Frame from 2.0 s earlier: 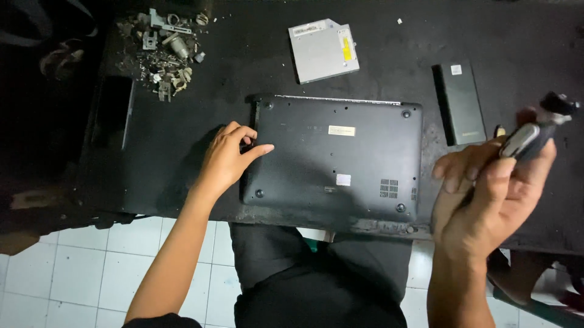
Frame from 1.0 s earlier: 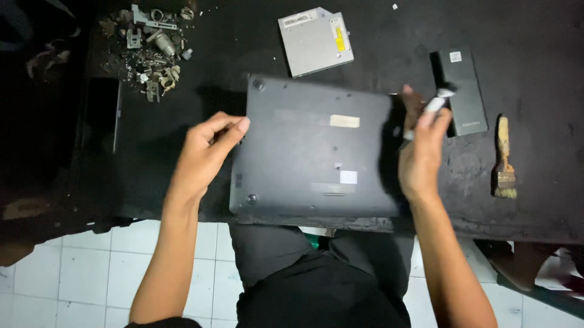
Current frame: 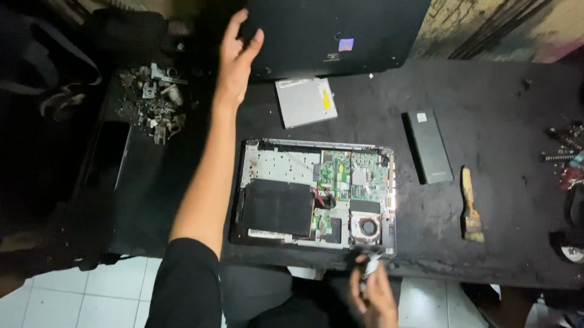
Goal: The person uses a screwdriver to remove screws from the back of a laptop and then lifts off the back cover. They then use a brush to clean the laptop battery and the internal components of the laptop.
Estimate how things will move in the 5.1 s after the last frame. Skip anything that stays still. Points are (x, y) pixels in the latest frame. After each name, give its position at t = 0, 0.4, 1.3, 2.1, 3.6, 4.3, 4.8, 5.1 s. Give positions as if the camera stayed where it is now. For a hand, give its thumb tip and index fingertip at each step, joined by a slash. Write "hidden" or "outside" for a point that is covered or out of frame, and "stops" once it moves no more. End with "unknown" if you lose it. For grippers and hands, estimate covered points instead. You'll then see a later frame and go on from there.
black laptop back cover: (330, 34) (338, 26) (322, 64) hidden hidden hidden hidden hidden
black and silver screwdriver: (370, 269) (349, 282) (367, 206) (380, 204) (380, 201) (392, 203) (406, 200) (406, 194)
left hand: (259, 33)/(249, 11) (270, 33)/(261, 12) (293, 214)/(290, 186) (296, 209)/(291, 186) (298, 204)/(292, 185) (296, 203)/(292, 184) (313, 197)/(313, 180) (316, 197)/(312, 180)
right hand: (369, 276)/(358, 259) (350, 284)/(335, 274) (376, 214)/(373, 199) (384, 211)/(383, 197) (382, 211)/(383, 198) (392, 209)/(397, 197) (399, 201)/(411, 196) (334, 195)/(340, 191)

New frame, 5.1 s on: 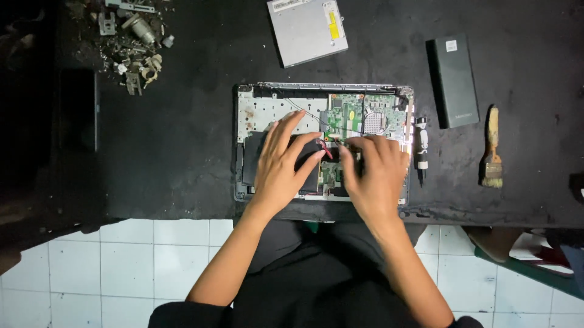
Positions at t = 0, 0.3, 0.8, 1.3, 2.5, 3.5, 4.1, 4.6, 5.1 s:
flat black laptop battery: (281, 164) (281, 164) (281, 164) (281, 164) (280, 161) (305, 149) (328, 158) (319, 152) (310, 154)
wooden-handled paintbrush: (493, 149) (493, 149) (493, 149) (493, 149) (493, 149) (439, 177) (343, 172) (320, 208) (390, 151)
left hand: (324, 153)/(319, 133) (323, 150)/(320, 134) (323, 149)/(321, 134) (322, 149)/(321, 135) (274, 147)/(266, 134) (302, 182)/(286, 137) (318, 190)/(324, 173) (267, 170)/(305, 153) (258, 171)/(294, 151)
right hand: (345, 149)/(351, 144) (338, 144)/(341, 143) (340, 142)/(342, 142) (339, 143)/(341, 142) (455, 143)/(460, 146) (444, 175)/(427, 182) (335, 177)/(346, 171) (326, 204)/(335, 201) (308, 232)/(316, 220)

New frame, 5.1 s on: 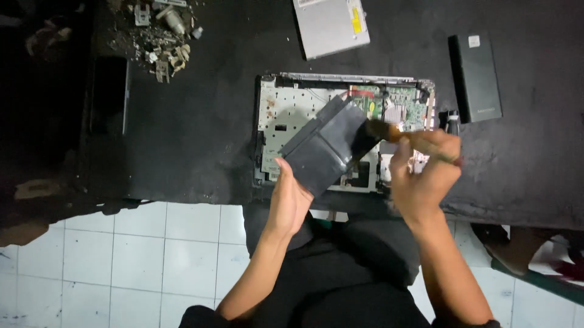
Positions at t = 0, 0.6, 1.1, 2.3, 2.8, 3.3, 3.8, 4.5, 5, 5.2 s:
flat black laptop battery: (328, 146) (349, 159) (341, 161) (329, 169) (326, 166) (349, 164) (338, 184) (362, 203) stops
wooden-handled paintbrush: (411, 141) (338, 199) (331, 197) (384, 180) (401, 183) (408, 206) (380, 206) (429, 194) (427, 187) (418, 209)
left hand: (280, 155)/(314, 140) (286, 147)/(323, 139) (290, 145)/(329, 131) (274, 145)/(316, 137) (269, 145)/(308, 134) (284, 157)/(295, 150) (335, 179)/(350, 140) (316, 168)/(382, 162) (324, 166)/(382, 158) (326, 165)/(383, 160)
right hand: (325, 219)/(333, 209) (329, 206)/(345, 207) (325, 208)/(335, 202) (377, 188)/(382, 189) (385, 184)/(380, 177) (412, 200)/(403, 187) (374, 210)/(378, 195) (408, 186)/(420, 195) (395, 192)/(404, 198) (378, 195)/(393, 206)

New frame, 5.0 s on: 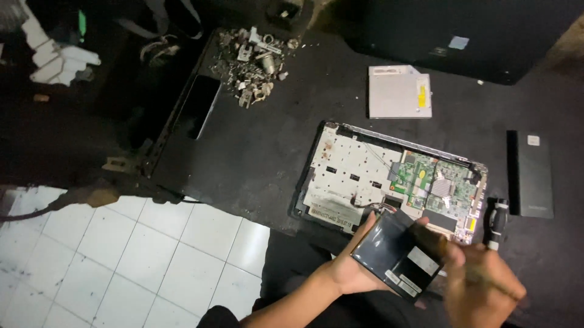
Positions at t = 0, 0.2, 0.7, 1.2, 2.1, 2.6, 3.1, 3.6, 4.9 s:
flat black laptop battery: (400, 255) (398, 257) (388, 243) (375, 220) (379, 234) (378, 225) (375, 213) (385, 226) (376, 227)
wooden-handled paintbrush: (467, 265) (452, 285) (402, 274) (406, 284) (465, 248) (421, 283) (437, 302) (406, 301) (452, 258)
left hand: (371, 213)/(428, 222) (372, 213)/(428, 225) (363, 208)/(411, 216) (338, 190)/(396, 190) (343, 192)/(395, 199) (340, 192)/(393, 186) (331, 190)/(378, 180) (340, 202)/(383, 191) (335, 191)/(398, 187)
right hand: (432, 260)/(440, 269) (413, 258)/(425, 274) (377, 276)/(389, 277) (401, 264)/(405, 269) (453, 222)/(448, 242) (416, 265)/(420, 287) (447, 278)/(439, 292) (413, 291)/(399, 287) (445, 240)/(445, 246)

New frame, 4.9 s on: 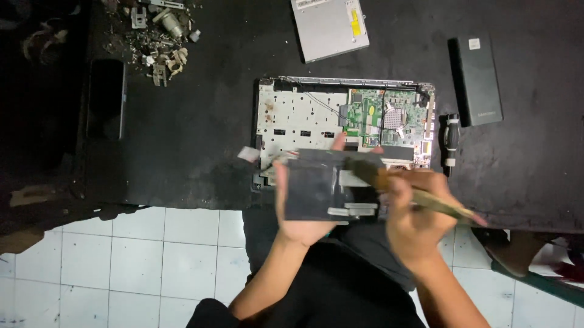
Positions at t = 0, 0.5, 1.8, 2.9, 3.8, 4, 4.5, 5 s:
flat black laptop battery: (332, 185) (318, 185) (330, 179) (346, 190) (332, 179) (337, 182) (334, 173) (289, 48)
wooden-handled paintbrush: (412, 193) (467, 177) (397, 216) (359, 198) (425, 212) (388, 202) (364, 233) (402, 170)
left hand: (280, 161)/(345, 136) (263, 163)/(319, 133) (268, 174)/(340, 154) (276, 164)/(355, 160) (277, 160)/(337, 137) (279, 159)/(339, 137) (273, 154)/(327, 133) (246, 56)/(257, 44)
right hand: (402, 177)/(404, 182) (466, 156)/(450, 178) (380, 221)/(370, 204) (351, 172)/(366, 180) (398, 201)/(404, 212) (378, 193)/(378, 197) (359, 221)/(358, 224) (403, 158)/(392, 171)

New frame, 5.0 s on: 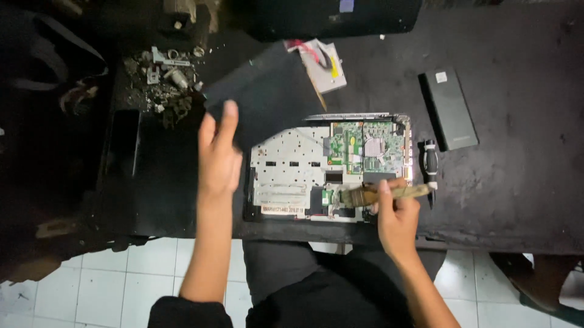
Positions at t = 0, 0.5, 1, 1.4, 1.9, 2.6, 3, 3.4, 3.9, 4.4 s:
flat black laptop battery: (265, 96) (319, 26) (320, 30) (316, 74) (317, 80) stops
wooden-handled paintbrush: (383, 194) (379, 199) (380, 200) (379, 200) (380, 199) (384, 201) (464, 195) (452, 164) (448, 159) (448, 159)
left hand: (229, 105)/(240, 94) (300, 31)/(300, 26) (301, 33)/(300, 25) (305, 73)/(294, 59) (316, 86)/(309, 61) (345, 203)/(361, 182) (323, 174)/(335, 153) (320, 173)/(323, 147) stops
right hand: (384, 183)/(376, 196) (381, 190)/(373, 203) (381, 191)/(374, 207) (380, 190)/(375, 204) (383, 185)/(374, 201) (385, 190)/(380, 202) (464, 175)/(440, 197) (445, 153)/(474, 165) (378, 158)/(375, 155) (376, 154)/(377, 159)

